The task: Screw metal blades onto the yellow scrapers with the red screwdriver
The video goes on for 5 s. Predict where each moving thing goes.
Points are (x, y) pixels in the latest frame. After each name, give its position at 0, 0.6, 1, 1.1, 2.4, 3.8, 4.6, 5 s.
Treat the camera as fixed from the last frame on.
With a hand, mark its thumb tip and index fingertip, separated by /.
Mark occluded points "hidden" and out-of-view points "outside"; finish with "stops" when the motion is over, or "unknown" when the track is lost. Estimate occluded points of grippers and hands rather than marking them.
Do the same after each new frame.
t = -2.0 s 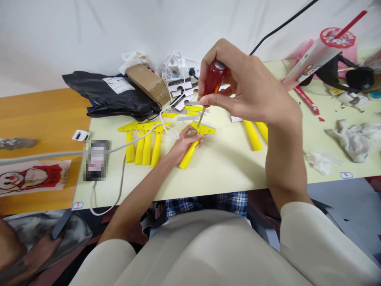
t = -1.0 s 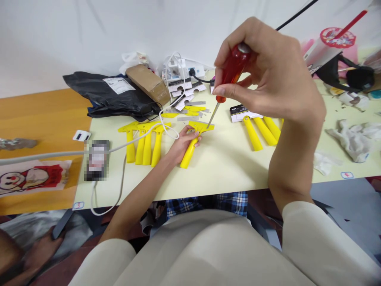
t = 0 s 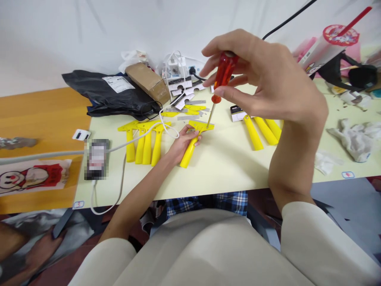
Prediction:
right hand: (219, 104)/(202, 66) (212, 102)/(201, 70) (213, 103)/(203, 73) (215, 104)/(200, 69) (219, 102)/(195, 53) (214, 102)/(198, 66) (220, 105)/(195, 65) (219, 105)/(195, 61)

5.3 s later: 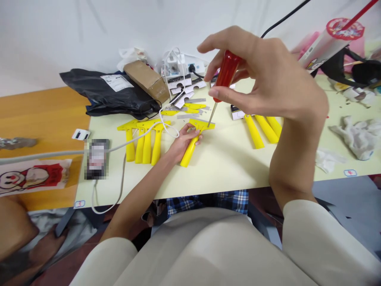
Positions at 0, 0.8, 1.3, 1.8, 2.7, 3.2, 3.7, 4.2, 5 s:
red screwdriver: (221, 87) (215, 90) (217, 90) (217, 91) (221, 94) hidden (266, 181) (210, 154) (210, 154)
yellow scraper: (193, 143) (193, 143) (192, 143) (193, 143) (192, 142) (195, 141) (198, 132) (203, 133) (203, 131)
black and white packaging card: hidden hidden hidden hidden hidden (226, 85) (226, 85) (226, 85) (247, 80)
left hand: (201, 133)/(195, 129) (201, 133)/(195, 129) (201, 133)/(195, 129) (201, 132)/(195, 129) (201, 132)/(194, 128) (200, 134)/(191, 123) (202, 122)/(192, 115) (208, 122)/(202, 120) (206, 119)/(201, 118)
right hand: (216, 101)/(195, 57) (211, 105)/(194, 67) (210, 100)/(203, 77) (212, 101)/(195, 73) (216, 111)/(211, 82) (268, 136)/(278, 134) (241, 155)/(236, 145) (240, 98)/(238, 95) (244, 85)/(250, 84)

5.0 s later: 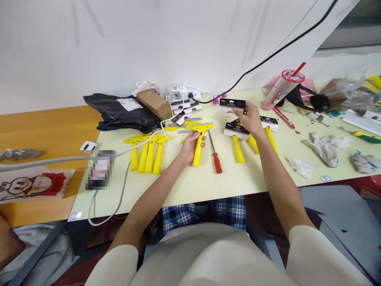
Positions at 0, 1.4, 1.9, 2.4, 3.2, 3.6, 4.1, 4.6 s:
yellow scraper: (199, 143) (194, 94) (214, 102) (209, 103) (211, 104) (208, 106) (210, 108) (211, 114)
black and white packaging card: (232, 105) (215, 131) (220, 125) (221, 124) (218, 129) (222, 126) (219, 130) (215, 135)
left hand: (202, 133)/(198, 133) (190, 74)/(186, 71) (213, 85)/(211, 83) (200, 84)/(201, 83) (212, 87)/(203, 82) (207, 90)/(200, 86) (210, 91)/(206, 93) (215, 97)/(210, 99)
right hand: (231, 108)/(235, 108) (218, 139)/(215, 135) (224, 128)/(223, 124) (226, 125)/(229, 117) (219, 134)/(217, 132) (221, 132)/(220, 128) (219, 134)/(220, 130) (221, 131)/(217, 132)

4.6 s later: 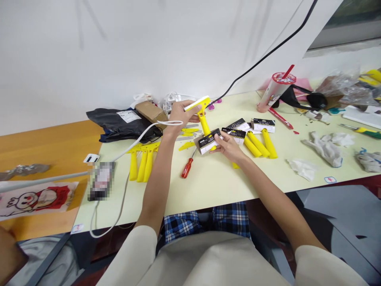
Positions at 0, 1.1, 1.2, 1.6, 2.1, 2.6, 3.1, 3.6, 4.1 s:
yellow scraper: (204, 121) (201, 116) (201, 116) (205, 120) (209, 120) (214, 132) (220, 140) (222, 146) (222, 148)
black and white packaging card: (209, 141) (213, 130) (212, 131) (211, 136) (217, 130) (214, 135) (216, 132) stops
left hand: (205, 105)/(202, 107) (196, 96)/(193, 101) (197, 98)/(194, 101) (205, 102)/(200, 106) (207, 103)/(200, 107) (215, 116)/(209, 115) (218, 121)/(216, 128) (216, 124)/(215, 118) (219, 129)/(218, 129)
right hand: (215, 137)/(212, 138) (215, 135)/(213, 141) (215, 136)/(213, 141) (215, 137)/(211, 139) (220, 130)/(219, 131) (215, 135)/(218, 131) (219, 132)/(221, 130) (216, 133)/(217, 134) (217, 131)/(216, 139)

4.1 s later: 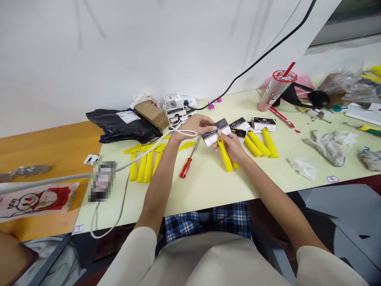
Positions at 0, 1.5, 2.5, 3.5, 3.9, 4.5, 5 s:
red screwdriver: (189, 160) (189, 160) (210, 167) (208, 167) (207, 170) stops
yellow scraper: (222, 148) (226, 151) (225, 148) (236, 145) (230, 151) (229, 151) (220, 151)
black and white packaging card: (216, 133) (209, 130) (216, 127) (232, 121) (223, 131) (224, 134) (220, 136)
left hand: (219, 129)/(218, 128) (200, 146)/(198, 138) (212, 163)/(216, 161) (213, 159)/(216, 154) (215, 148)/(220, 143) (205, 151)/(207, 141) (200, 146)/(205, 139)
right hand: (217, 131)/(216, 138) (214, 136)/(213, 139) (218, 131)/(219, 136) (233, 120)/(231, 126) (223, 133)/(227, 133) (225, 134)/(233, 125) (204, 143)/(203, 143)

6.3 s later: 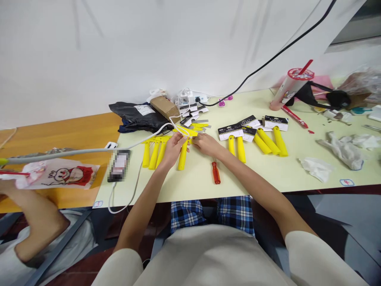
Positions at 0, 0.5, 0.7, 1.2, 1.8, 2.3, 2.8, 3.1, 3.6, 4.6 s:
flat yellow clamp plate: (193, 139) (193, 139) (193, 139) (193, 139) (201, 138) (205, 129) (192, 134) (191, 134) stops
left hand: (188, 137)/(185, 135) (181, 130)/(182, 133) (182, 131)/(183, 134) (185, 135)/(184, 135) (186, 136)/(185, 136) (193, 138)/(190, 137) (194, 139)/(192, 137) (192, 138)/(192, 136) stops
right hand: (195, 143)/(193, 144) (195, 143)/(194, 141) (195, 143)/(195, 145) (200, 138)/(199, 140) (205, 135)/(203, 137) (203, 128)/(202, 128) (196, 138)/(193, 138) (195, 139)/(190, 138) (196, 136)/(193, 134) (186, 173)/(182, 175)

